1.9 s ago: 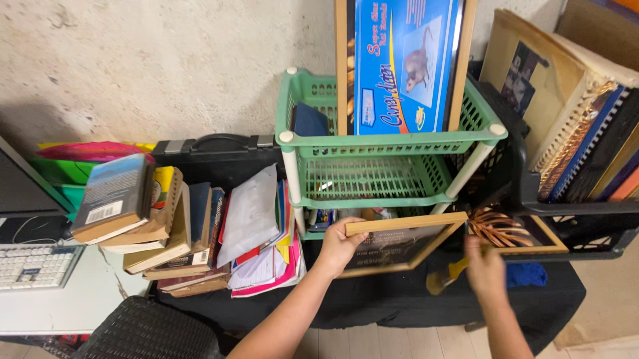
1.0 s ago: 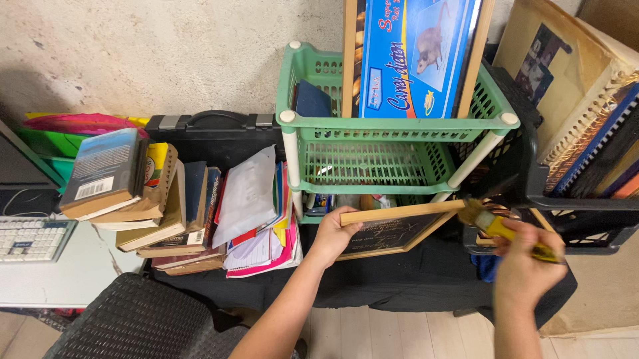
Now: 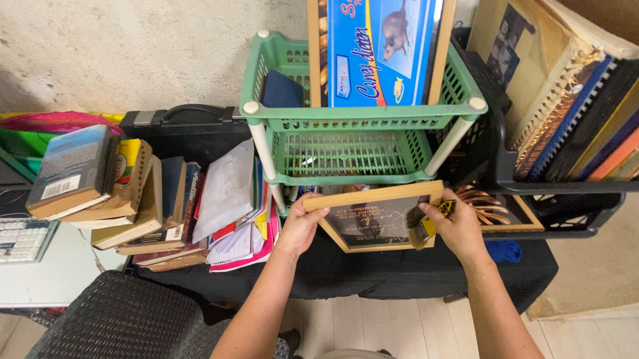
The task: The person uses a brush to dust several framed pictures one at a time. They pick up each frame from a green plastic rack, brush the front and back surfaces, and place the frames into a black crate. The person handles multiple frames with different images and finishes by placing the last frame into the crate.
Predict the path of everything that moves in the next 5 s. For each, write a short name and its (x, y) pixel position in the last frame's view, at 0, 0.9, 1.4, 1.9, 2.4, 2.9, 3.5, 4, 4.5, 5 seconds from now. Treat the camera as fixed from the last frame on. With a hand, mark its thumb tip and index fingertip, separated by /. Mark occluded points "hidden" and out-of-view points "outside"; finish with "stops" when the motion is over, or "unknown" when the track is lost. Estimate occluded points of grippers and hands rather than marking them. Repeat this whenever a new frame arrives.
yellow-handled paintbrush: (429, 225) (442, 222) (452, 232) (445, 241) (387, 257) (376, 245) (372, 252) (365, 257) (303, 287) (378, 245)
wooden frame with gold lettering on black: (374, 219) (342, 219) (353, 223) (348, 227) (336, 222) (334, 223) (331, 224) (324, 221) stops
left hand: (326, 211)/(323, 200) (324, 216)/(317, 208) (328, 222)/(321, 213) (325, 224)/(321, 212) (312, 221)/(306, 208) (311, 220)/(305, 208) (309, 222)/(304, 210) (304, 218)/(298, 208) (305, 207)/(303, 206) (310, 222)/(306, 208)
right hand: (423, 206)/(426, 200) (457, 208)/(449, 209) (463, 223)/(456, 224) (463, 235)/(452, 236) (395, 250)/(391, 254) (380, 241)/(378, 241) (374, 250)/(373, 250) (361, 255)/(360, 252) (308, 303)/(307, 298) (386, 254)/(383, 250)

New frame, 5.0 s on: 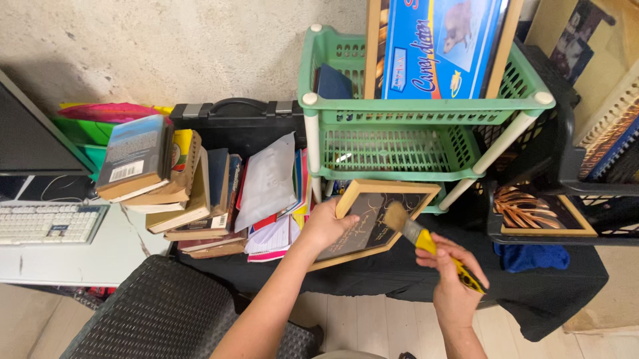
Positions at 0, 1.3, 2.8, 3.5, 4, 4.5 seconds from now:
yellow-handled paintbrush: (429, 243) (434, 231) (422, 241) (413, 248) (411, 246) (369, 276)
left hand: (357, 218)/(352, 204) (356, 201)/(352, 210) (357, 197)/(352, 206) stops
right hand: (439, 253)/(435, 249) (443, 230)/(440, 230) (428, 242)/(425, 241) (428, 249)/(422, 249) (417, 248)/(416, 247) (377, 284)/(374, 281)

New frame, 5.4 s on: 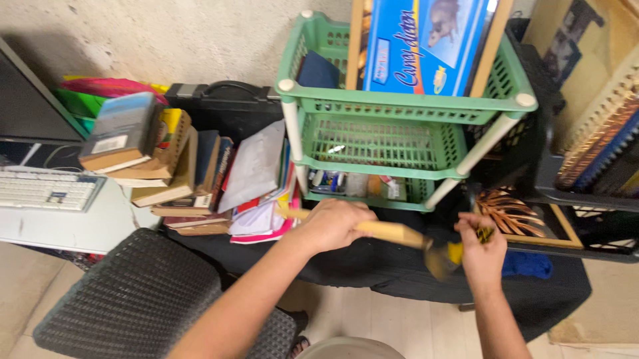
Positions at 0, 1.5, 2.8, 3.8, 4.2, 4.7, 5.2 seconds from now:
yellow-handled paintbrush: (455, 250) (466, 207) (469, 227) (388, 209) (436, 207) (417, 236) (390, 269)
wooden frame with gold lettering on black: (364, 228) (395, 218) (400, 220) (347, 226) (350, 223) stops
left hand: (368, 236)/(370, 226) (362, 214)/(358, 196) (364, 219)/(362, 204) (338, 215)/(332, 197) (331, 214)/(328, 199) (335, 211)/(329, 198) (338, 207)/(331, 194)
right hand: (461, 224)/(460, 220) (452, 192)/(459, 173) (481, 202)/(490, 189) (380, 219)/(392, 198) (440, 209)/(439, 206) (419, 241)/(420, 234) (390, 273)/(390, 267)

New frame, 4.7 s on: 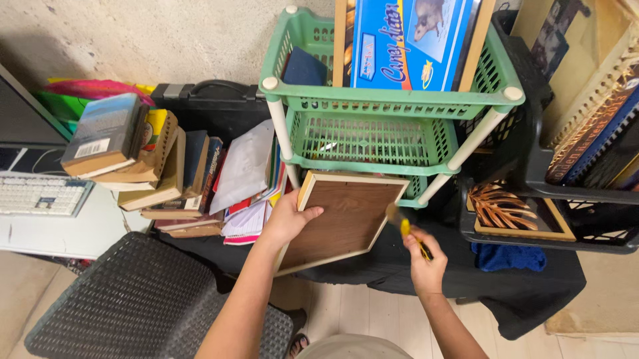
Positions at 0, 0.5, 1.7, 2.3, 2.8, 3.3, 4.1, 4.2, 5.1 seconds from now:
yellow-handled paintbrush: (407, 231) (382, 265) (378, 258) (380, 232) (468, 286) (590, 323) outside outside (572, 240)
wooden frame with gold lettering on black: (339, 219) (339, 219) (327, 226) (327, 228) (329, 276) (507, 302) (511, 289) (524, 285) (507, 214)
left hand: (322, 210)/(316, 196) (325, 205)/(319, 192) (312, 194)/(313, 189) (313, 215)/(310, 198) (262, 256)/(267, 246) (459, 348)/(445, 323) (471, 318)/(456, 301) (486, 308)/(467, 291) (477, 244)/(459, 225)
right hand: (410, 237)/(410, 230) (382, 270)/(382, 263) (388, 263)/(384, 257) (384, 244)/(382, 240) (497, 260)/(495, 270) (590, 268)/(558, 268) (569, 321)/(550, 314) (567, 321)/(550, 311) (543, 210)/(537, 206)

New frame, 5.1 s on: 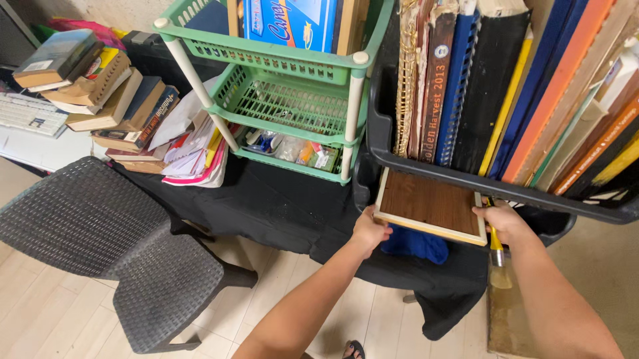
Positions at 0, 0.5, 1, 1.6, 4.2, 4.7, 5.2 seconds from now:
wooden frame with gold lettering on black: (429, 203) (436, 205) (435, 208) (428, 208) (393, 187) stops
blue rat glue board package: (290, 22) (290, 22) (290, 22) (290, 22) (290, 22) (290, 22) outside
wooden frame with golden leaf picture: (290, 19) (290, 19) (290, 19) (290, 19) (290, 19) (290, 19) outside
left hand: (384, 224)/(376, 205) (391, 208)/(383, 204) (386, 213)/(382, 209) (381, 209)/(381, 207) outside outside outside

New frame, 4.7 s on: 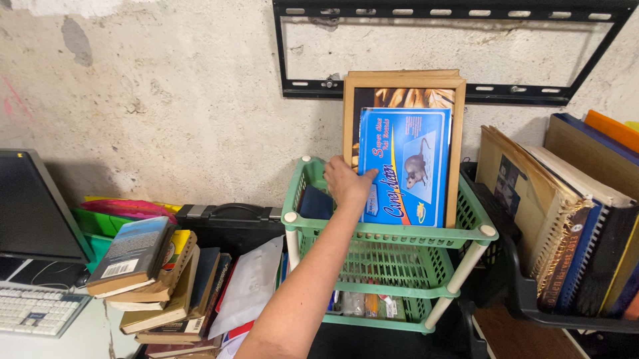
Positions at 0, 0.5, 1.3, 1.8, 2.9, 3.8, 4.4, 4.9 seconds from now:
yellow-handled paintbrush: hidden hidden (570, 349) outside outside outside (447, 350) outside
blue rat glue board package: (403, 168) (406, 169) (397, 137) outside outside outside (384, 354) outside
wooden frame with golden leaf picture: (402, 155) (404, 156) (398, 129) outside outside stops
left hand: (375, 173)/(342, 160) (370, 170)/(357, 156) (348, 177)/(339, 154) outside outside outside/(362, 357) outside outside

